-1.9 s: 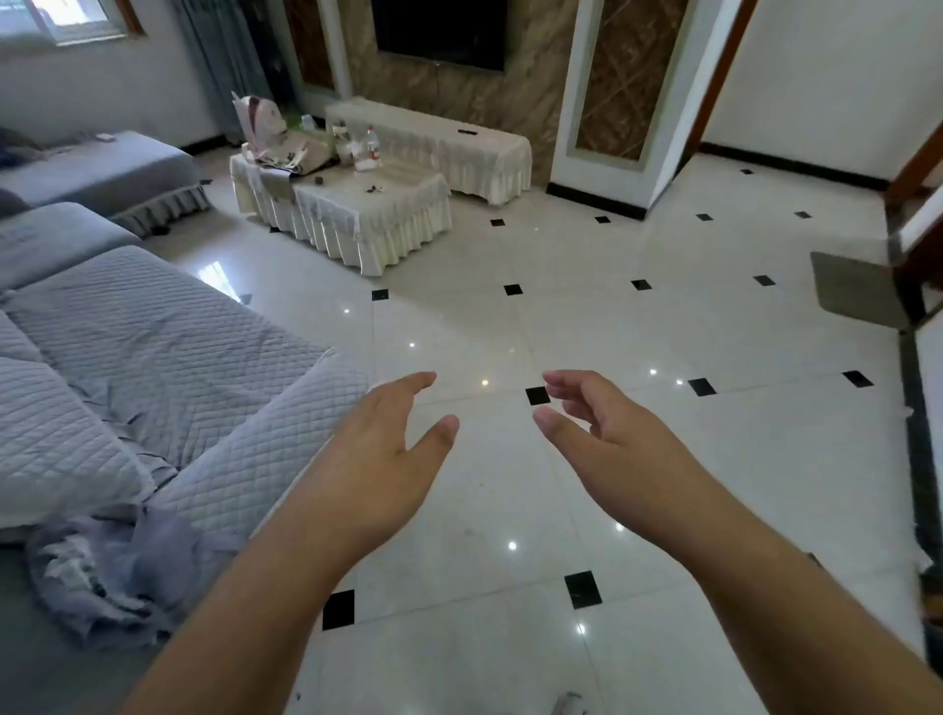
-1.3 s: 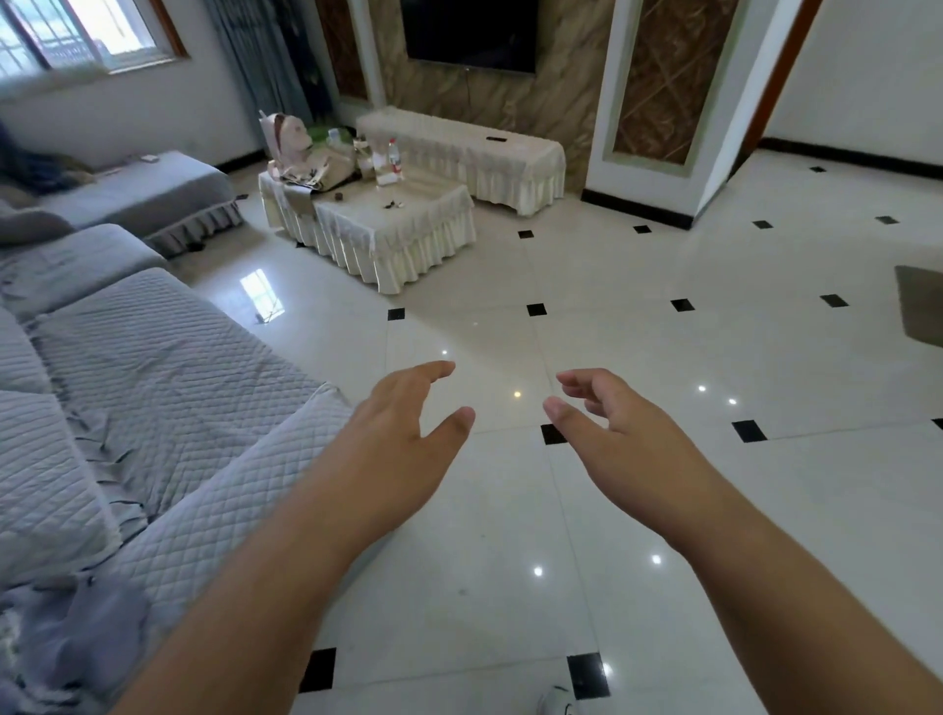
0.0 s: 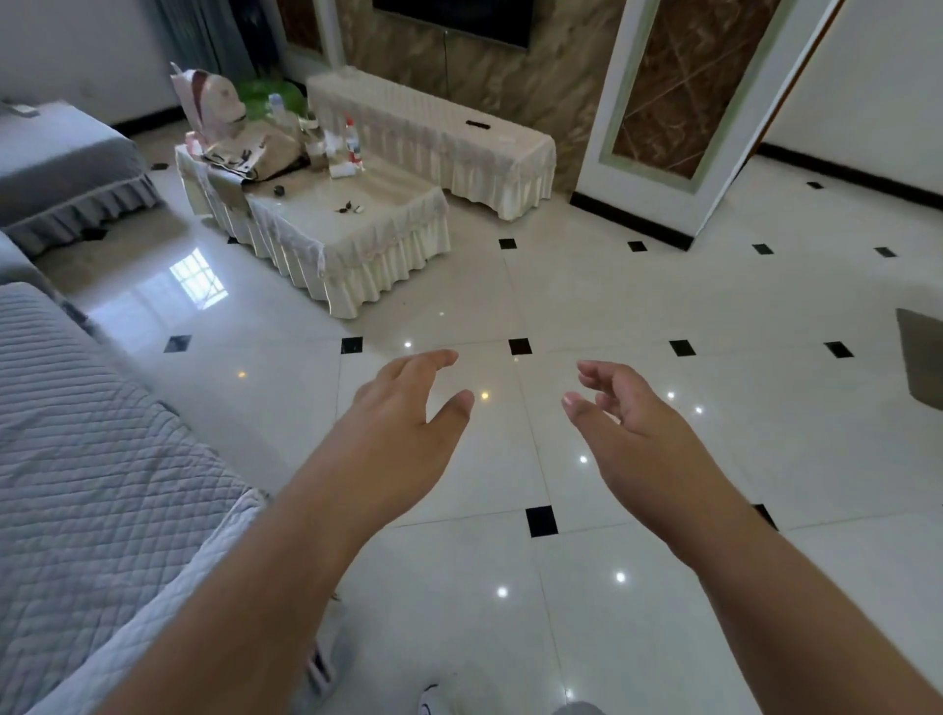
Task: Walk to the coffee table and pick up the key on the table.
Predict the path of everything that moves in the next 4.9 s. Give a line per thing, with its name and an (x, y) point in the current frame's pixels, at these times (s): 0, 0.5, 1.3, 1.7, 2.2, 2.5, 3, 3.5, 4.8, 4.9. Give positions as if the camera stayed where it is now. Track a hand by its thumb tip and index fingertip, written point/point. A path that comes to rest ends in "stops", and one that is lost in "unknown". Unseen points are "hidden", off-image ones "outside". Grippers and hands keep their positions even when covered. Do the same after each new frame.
left hand: (466, 386)/(459, 348) (520, 263)/(504, 249) (483, 165)/(472, 155) (431, 120)/(423, 117) (403, 100)/(392, 97) (400, 72)/(386, 70) (393, 66)/(379, 66) (349, 55)/(339, 57) (339, 104)/(330, 109) (338, 113)/(329, 117)
right hand: (573, 391)/(577, 356) (590, 256)/(580, 246) (534, 156)/(526, 154) (481, 114)/(479, 113) (443, 94)/(441, 93) (434, 65)/(430, 66) (421, 55)/(417, 57) (381, 39)/(379, 40) (356, 98)/(354, 106) (357, 106)/(356, 113)

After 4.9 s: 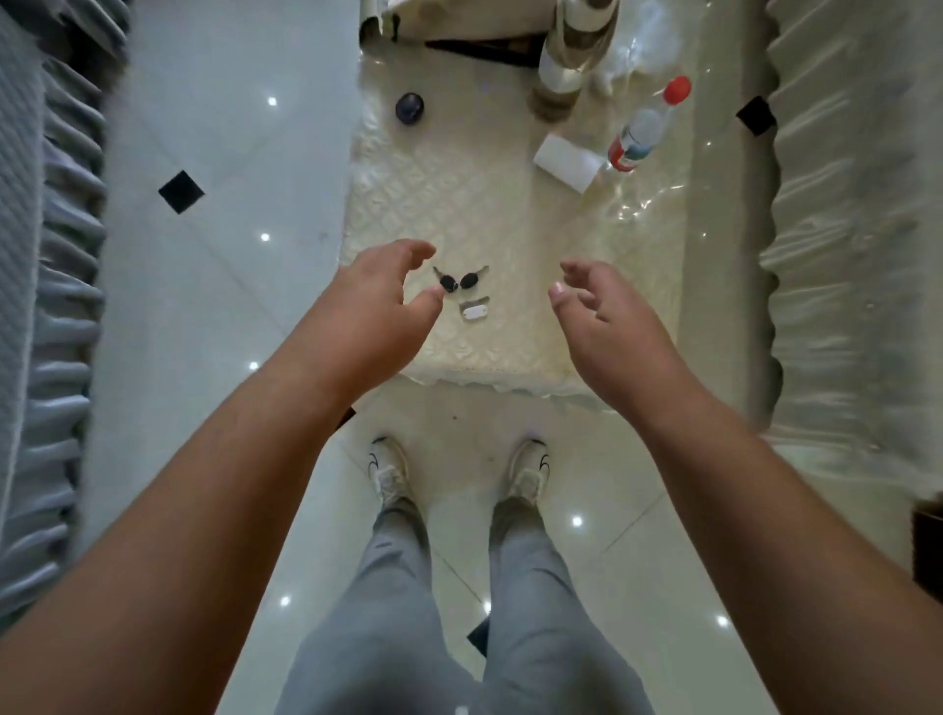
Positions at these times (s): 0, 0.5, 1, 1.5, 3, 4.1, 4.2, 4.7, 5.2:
black-headed key: (446, 280) (446, 280) (446, 280) (446, 280) (452, 272) (445, 299) (442, 299) (457, 277) (458, 208)
silver key with white tag: (474, 310) (474, 310) (474, 310) (474, 310) (474, 310) (473, 315) (472, 318) (480, 298) (502, 228)
left hand: (440, 282)/(431, 241) (435, 289)/(429, 261) (448, 298)/(445, 280) (457, 308)/(452, 277) (477, 294)/(482, 287) (438, 302)/(437, 293) (439, 301)/(438, 293) (458, 277)/(457, 276) (463, 207)/(460, 197)
right hand: (555, 282)/(562, 260) (508, 291)/(518, 274) (484, 301)/(485, 286) (479, 299)/(484, 282) (483, 302)/(484, 275) (480, 317)/(480, 308) (481, 319)/(480, 313) (475, 296)/(478, 299) (499, 227)/(498, 226)

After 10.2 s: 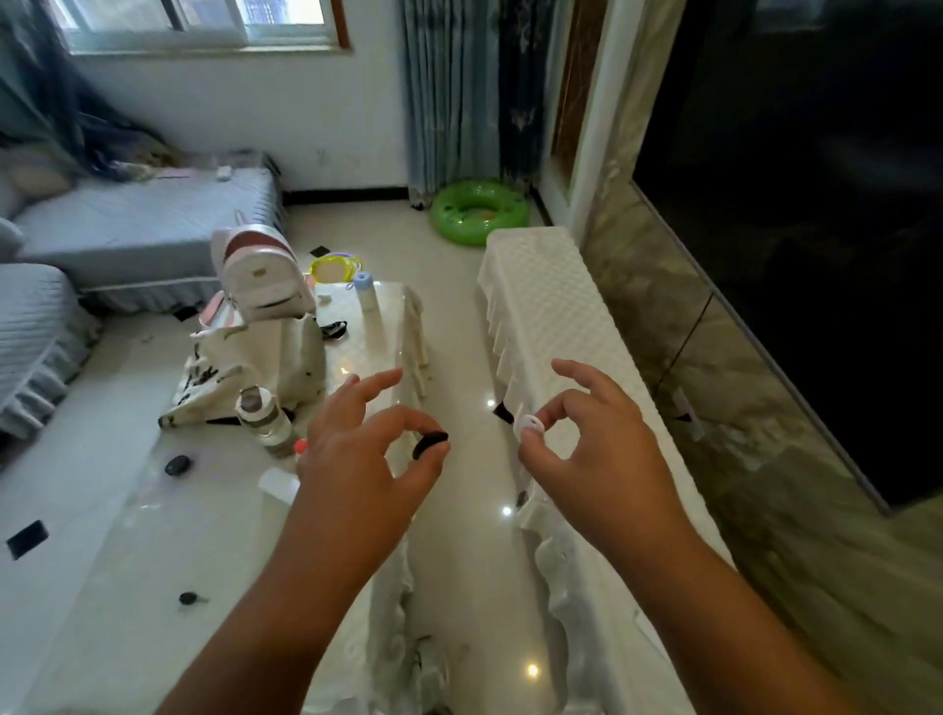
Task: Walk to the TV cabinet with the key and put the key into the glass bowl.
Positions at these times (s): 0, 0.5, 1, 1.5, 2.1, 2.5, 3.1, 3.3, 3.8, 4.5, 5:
black-headed key: (430, 442) (407, 297) (394, 232) (425, 172) (442, 139) (446, 106) (482, 83) (496, 76) (545, 74) (549, 129) (555, 179)
silver key with white tag: (529, 427) (472, 282) (455, 212) (473, 158) (481, 131) (483, 107) (510, 89) (521, 81) (558, 80) (552, 155) (549, 208)
left hand: (449, 449)/(444, 435) (417, 296)/(414, 288) (400, 231)/(398, 222) (431, 171)/(429, 164) (446, 138)/(445, 131) (450, 104)/(449, 101) (487, 82)/(486, 78) (500, 75)/(499, 70) (545, 75)/(547, 71) (551, 129)/(553, 129) (557, 178)/(558, 179)
right hand: (516, 424)/(531, 434) (464, 282)/(476, 289) (450, 214)/(457, 216) (467, 159)/(476, 161) (478, 134)/(483, 133) (482, 109)/(485, 109) (508, 90)/(511, 91) (520, 82)/(523, 83) (557, 81)/(557, 83) (553, 153)/(553, 157) (550, 206)/(550, 210)

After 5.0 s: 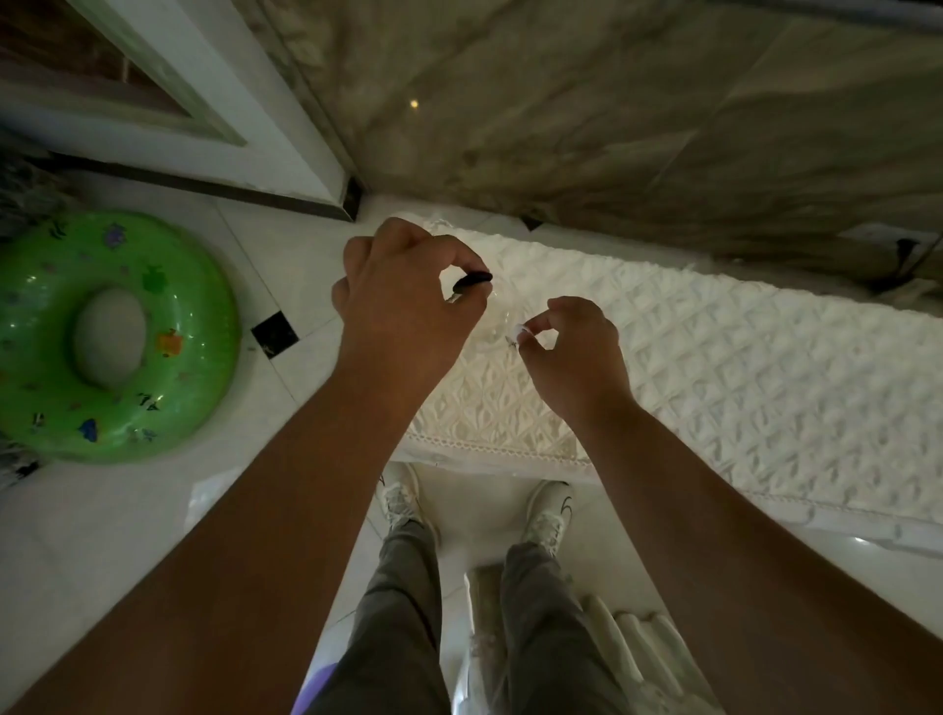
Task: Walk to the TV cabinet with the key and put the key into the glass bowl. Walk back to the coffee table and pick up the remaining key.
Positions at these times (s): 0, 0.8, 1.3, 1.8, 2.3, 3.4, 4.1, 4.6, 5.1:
black-headed key: (471, 280) (461, 305) (465, 311) (460, 320) (471, 331) (480, 335) (480, 335) hidden hidden
silver key with white tag: (520, 335) (509, 348) (506, 345) (492, 355) hidden hidden hidden hidden hidden
left hand: (485, 276)/(479, 267) (467, 300)/(467, 296) (471, 307)/(472, 303) (465, 315)/(464, 311) (471, 324)/(467, 320) (529, 350)/(505, 306) unknown
right hand: (521, 328)/(524, 330) (505, 352)/(505, 335) (510, 349)/(504, 331) (492, 360)/(495, 335) (490, 338)/(512, 305) (562, 305)/(591, 258) unknown

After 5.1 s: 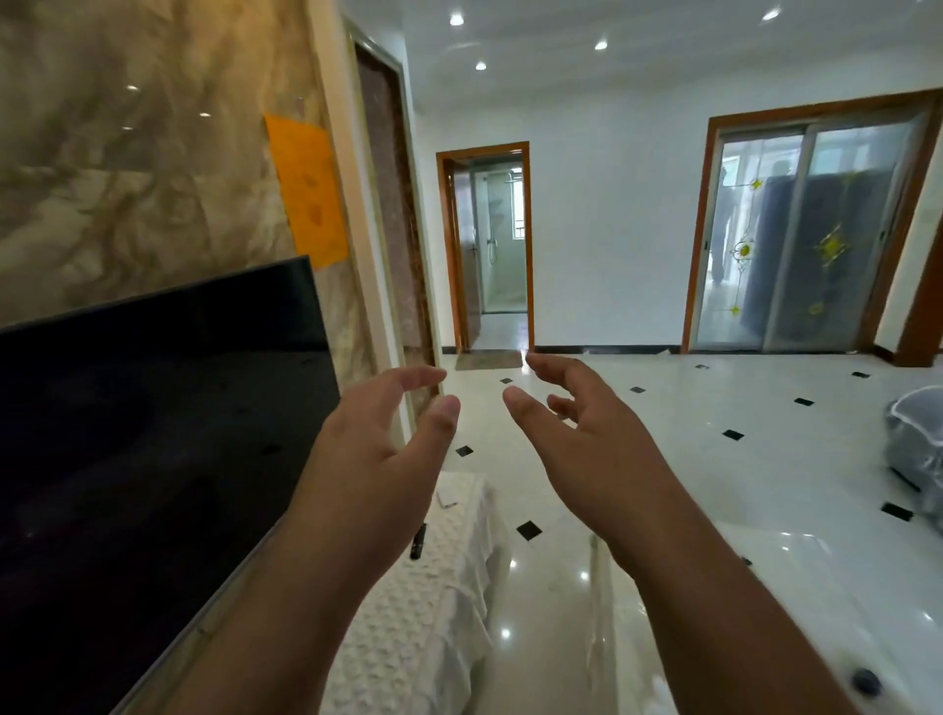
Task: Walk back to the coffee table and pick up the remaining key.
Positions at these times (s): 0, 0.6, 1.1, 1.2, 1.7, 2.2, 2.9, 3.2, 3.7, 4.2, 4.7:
left hand: (452, 393)/(446, 366) (513, 359)/(509, 344) (472, 318)/(476, 309) (471, 315)/(474, 306) (511, 304)/(511, 299) (541, 289)/(540, 285) (537, 272)/(538, 268) (541, 274)/(543, 271) (584, 258)/(587, 254) (642, 255)/(648, 252) (689, 257)/(698, 255)
right hand: (509, 381)/(528, 347) (561, 367)/(577, 346) (509, 323)/(527, 310) (506, 322)/(524, 309) (547, 305)/(563, 297) (572, 289)/(583, 283) (561, 275)/(572, 270) (562, 275)/(573, 272) (603, 261)/(614, 259) (663, 260)/(677, 259) (705, 262)/(722, 263)

